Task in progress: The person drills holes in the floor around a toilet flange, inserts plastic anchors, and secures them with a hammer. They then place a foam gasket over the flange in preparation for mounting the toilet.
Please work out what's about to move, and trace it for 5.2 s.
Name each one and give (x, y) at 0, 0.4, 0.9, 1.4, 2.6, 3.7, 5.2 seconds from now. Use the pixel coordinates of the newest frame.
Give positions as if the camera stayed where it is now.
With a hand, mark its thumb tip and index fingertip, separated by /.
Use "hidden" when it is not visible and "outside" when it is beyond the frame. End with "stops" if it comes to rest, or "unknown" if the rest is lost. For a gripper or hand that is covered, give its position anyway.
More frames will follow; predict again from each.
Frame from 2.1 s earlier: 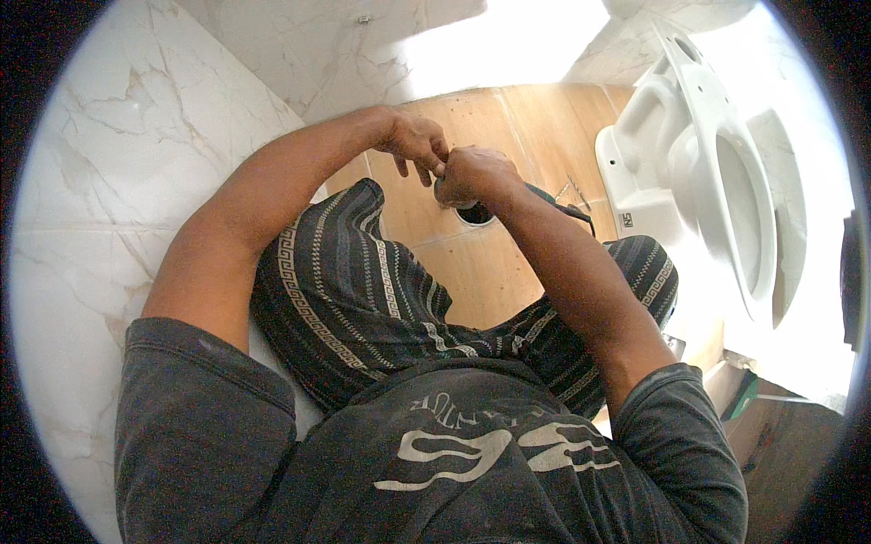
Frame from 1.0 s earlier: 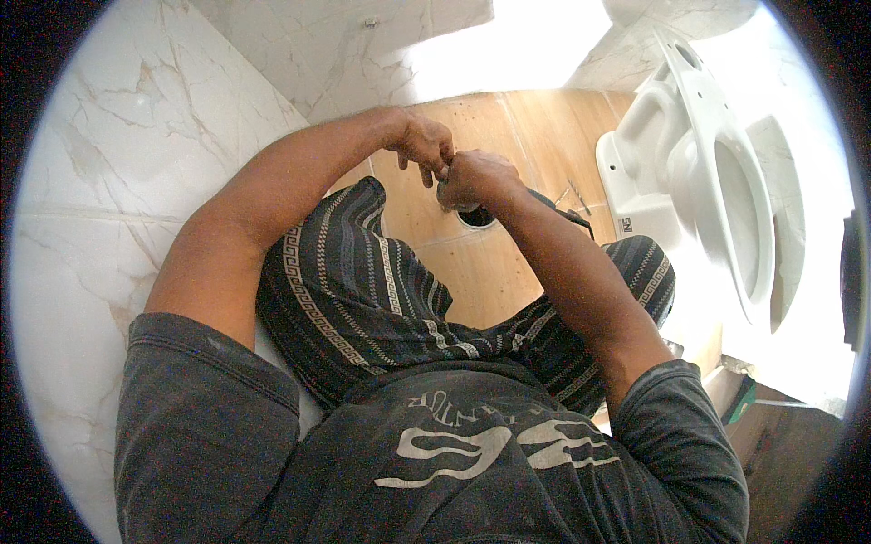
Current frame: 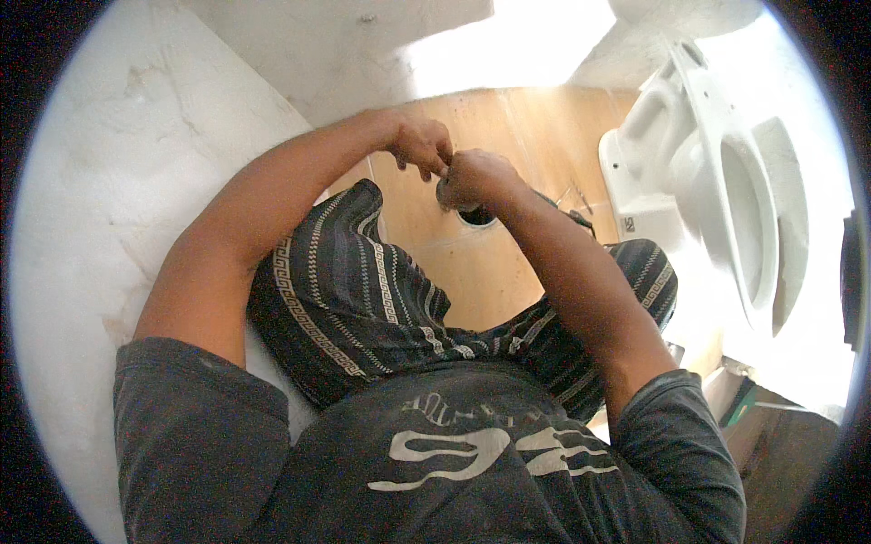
dark teal corded electric drill: (463, 194) (506, 216) (467, 217) (450, 216) (448, 221) stops
left hand: (441, 181)/(445, 175) (413, 157)/(402, 152) (392, 184)/(382, 187) (408, 226)/(410, 265) (460, 207)/(464, 227) (462, 203)/(464, 225) (456, 214)/(459, 232)
right hand: (459, 200)/(464, 192) (445, 210)/(452, 206) (443, 220)/(461, 204) (439, 229)/(469, 214) (431, 238)/(469, 224) (422, 236)/(469, 221) (418, 238)/(468, 223)

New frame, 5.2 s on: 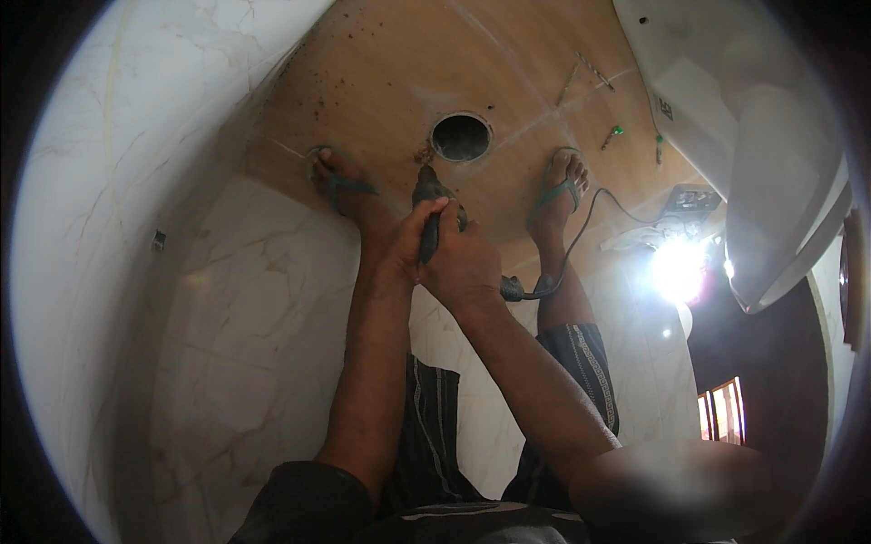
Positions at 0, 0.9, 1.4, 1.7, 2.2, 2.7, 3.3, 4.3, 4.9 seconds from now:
dark teal corded electric drill: (433, 219) (433, 210) (433, 220) (434, 221) (435, 236) (432, 208) (499, 240) (437, 159) (457, 235)
left hand: (440, 198)/(452, 206) (437, 178)/(449, 182) (440, 198)/(450, 202) (439, 200)/(454, 205) (444, 216)/(456, 222) (441, 186)/(454, 194) (488, 210)/(501, 210) (456, 144)/(407, 148) (426, 198)/(419, 188)
right hand: (421, 265)/(458, 202) (430, 241)/(456, 189) (426, 268)/(457, 202) (428, 271)/(457, 207) (427, 287)/(460, 220) (427, 247)/(458, 193) (494, 272)/(522, 225) (460, 161)/(439, 165) (471, 268)/(467, 231)

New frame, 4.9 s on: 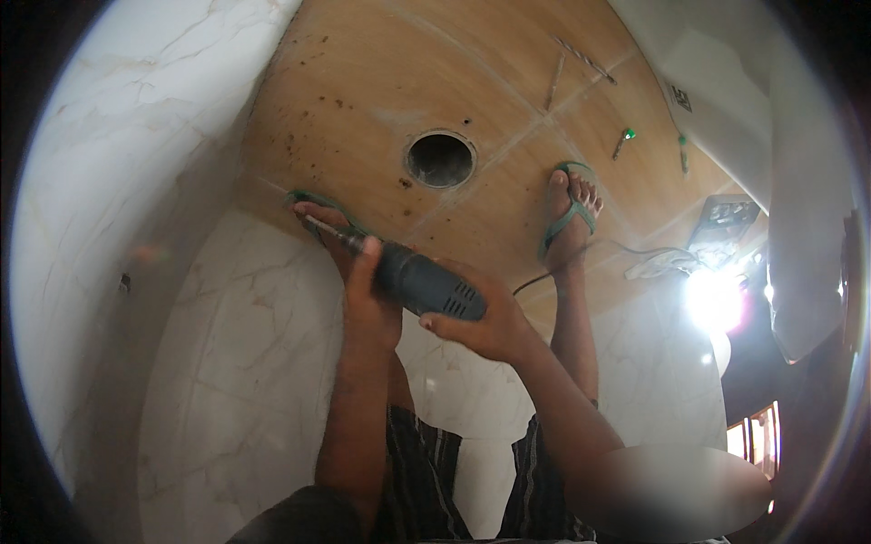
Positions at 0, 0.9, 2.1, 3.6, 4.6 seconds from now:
dark teal corded electric drill: (419, 280) (540, 257) (522, 240) (485, 196) (498, 200)
left hand: (374, 241)/(381, 226) (418, 230)/(407, 205) (479, 184)/(514, 192) (483, 149)/(527, 165) (492, 157)/(525, 167)
right hand: (433, 319)/(437, 273) (525, 309)/(567, 247) (507, 284)/(557, 226) (474, 241)/(529, 179) (493, 247)/(538, 170)

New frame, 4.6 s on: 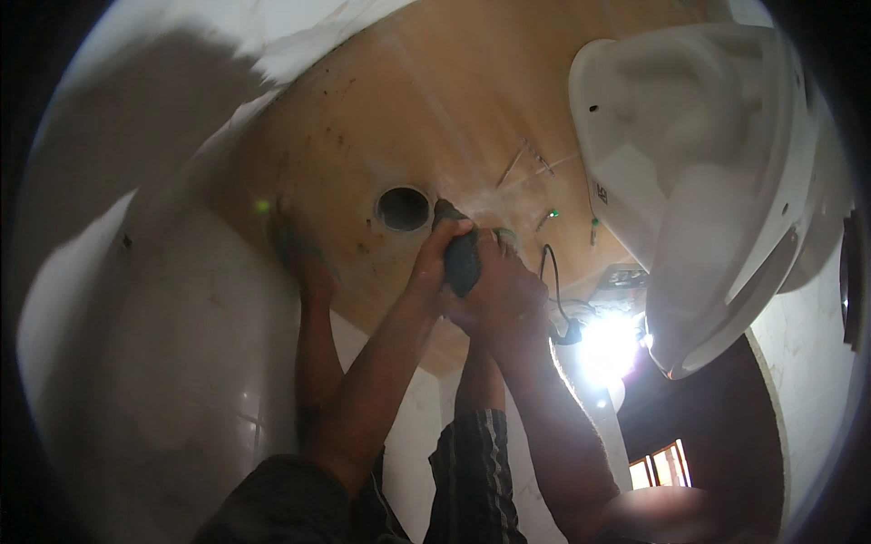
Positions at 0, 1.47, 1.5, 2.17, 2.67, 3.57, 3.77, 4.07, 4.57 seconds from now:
dark teal corded electric drill: (459, 252) (451, 245) (451, 244) (450, 242) stops
left hand: (463, 221)/(482, 232) (451, 213)/(475, 226) (450, 212)/(474, 225) (450, 210)/(474, 224) (450, 210)/(473, 221) stops
right hand: (450, 284)/(490, 235) (445, 280)/(479, 227) (446, 278)/(478, 227) (448, 274)/(478, 226) (446, 272)/(476, 223) (437, 268)/(477, 224) (437, 266)/(478, 217) stops

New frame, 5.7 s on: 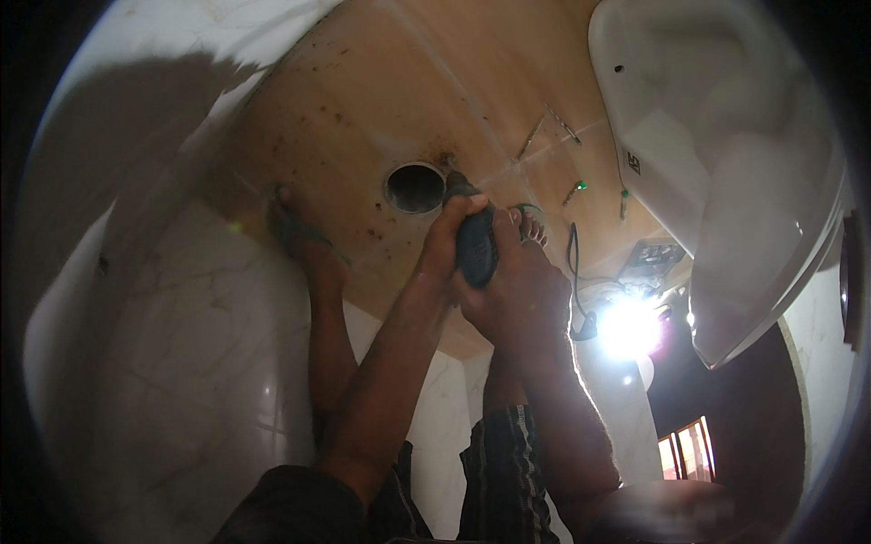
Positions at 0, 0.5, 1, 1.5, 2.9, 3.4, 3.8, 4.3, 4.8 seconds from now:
dark teal corded electric drill: (472, 235) (501, 265) (504, 195) (458, 182) (487, 370) (518, 399) (577, 358) (606, 321) (582, 350)
left hand: (478, 196)/(510, 213) (507, 224)/(521, 234) (539, 167)/(511, 166) (487, 146)/(452, 140) (424, 325)/(439, 317) (462, 332)/(482, 321) (568, 299)/(570, 276) (633, 220)/(618, 244) (616, 284)/(613, 314)
right hand: (465, 279)/(508, 216) (493, 301)/(533, 251) (529, 215)/(487, 206) (486, 192)/(443, 188) (514, 411)/(534, 348) (525, 454)/(559, 393) (584, 404)/(580, 336) (587, 372)/(619, 321) (561, 376)/(616, 341)

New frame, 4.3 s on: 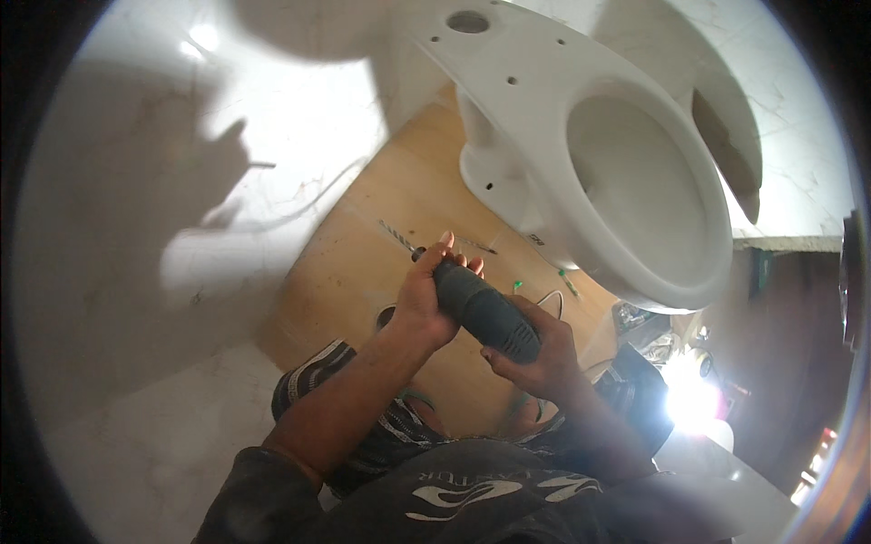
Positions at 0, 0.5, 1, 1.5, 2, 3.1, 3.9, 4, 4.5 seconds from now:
dark teal corded electric drill: (479, 307) (492, 350) (483, 376) (541, 340) (520, 340) (509, 331) (478, 349) (480, 350) (503, 323)
left hand: (440, 233)/(451, 254) (458, 273)/(482, 300) (469, 289)/(464, 323) (531, 292)/(532, 301) (515, 303)/(516, 309) (490, 284)/(499, 289) (485, 298)/(519, 275) (489, 301)/(522, 279) (489, 257)/(496, 271)
right hand: (488, 353)/(497, 307) (506, 397)/(533, 340) (495, 413)/(522, 365) (531, 372)/(552, 345) (518, 375)/(549, 344) (513, 371)/(543, 353) (509, 382)/(501, 365) (509, 381)/(501, 365) (510, 365)/(542, 323)

